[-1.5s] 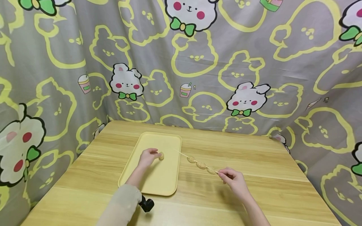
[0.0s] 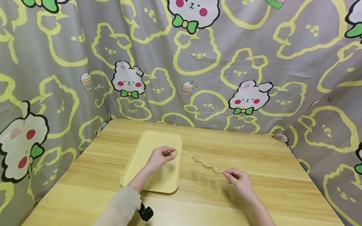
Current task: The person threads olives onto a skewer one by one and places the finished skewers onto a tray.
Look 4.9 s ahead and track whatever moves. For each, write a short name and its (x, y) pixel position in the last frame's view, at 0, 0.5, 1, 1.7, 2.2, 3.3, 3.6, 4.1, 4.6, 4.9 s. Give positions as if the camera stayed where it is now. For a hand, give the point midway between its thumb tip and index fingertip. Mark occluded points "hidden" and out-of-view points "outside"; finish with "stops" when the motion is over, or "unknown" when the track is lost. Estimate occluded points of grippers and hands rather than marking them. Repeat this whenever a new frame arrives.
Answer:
wooden skewer with olives: (206, 165) (212, 165) (216, 168) (214, 171) (213, 172) (208, 171) (207, 170) (206, 169) stops
yellow-brown olive: (174, 153) (181, 156) (181, 157) (181, 157) (182, 158) (180, 160) (180, 160) (179, 157) stops
left hand: (175, 155) (183, 158) (182, 159) (182, 159) (184, 159) (183, 162) (184, 162) (182, 159) stops
right hand: (225, 175) (230, 176) (236, 178) (234, 180) (233, 180) (227, 179) (226, 178) (225, 177) (224, 176) (223, 175)

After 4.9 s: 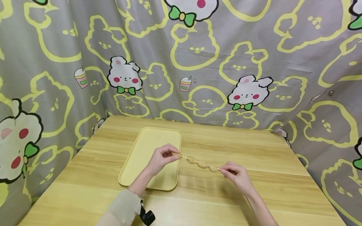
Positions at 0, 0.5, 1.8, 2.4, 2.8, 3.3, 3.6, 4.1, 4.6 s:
wooden skewer with olives: (202, 165) (200, 164) (194, 170) (183, 151) (173, 141) (159, 148) (158, 151) stops
yellow-brown olive: (176, 155) (177, 157) (176, 157) (174, 134) (168, 125) (159, 135) (160, 139) stops
left hand: (179, 156) (179, 158) (176, 153) (154, 148) (128, 158) (124, 171) stops
right hand: (222, 173) (220, 172) (212, 182) (193, 170) (177, 160) (157, 163) (152, 165) (149, 168) (148, 169)

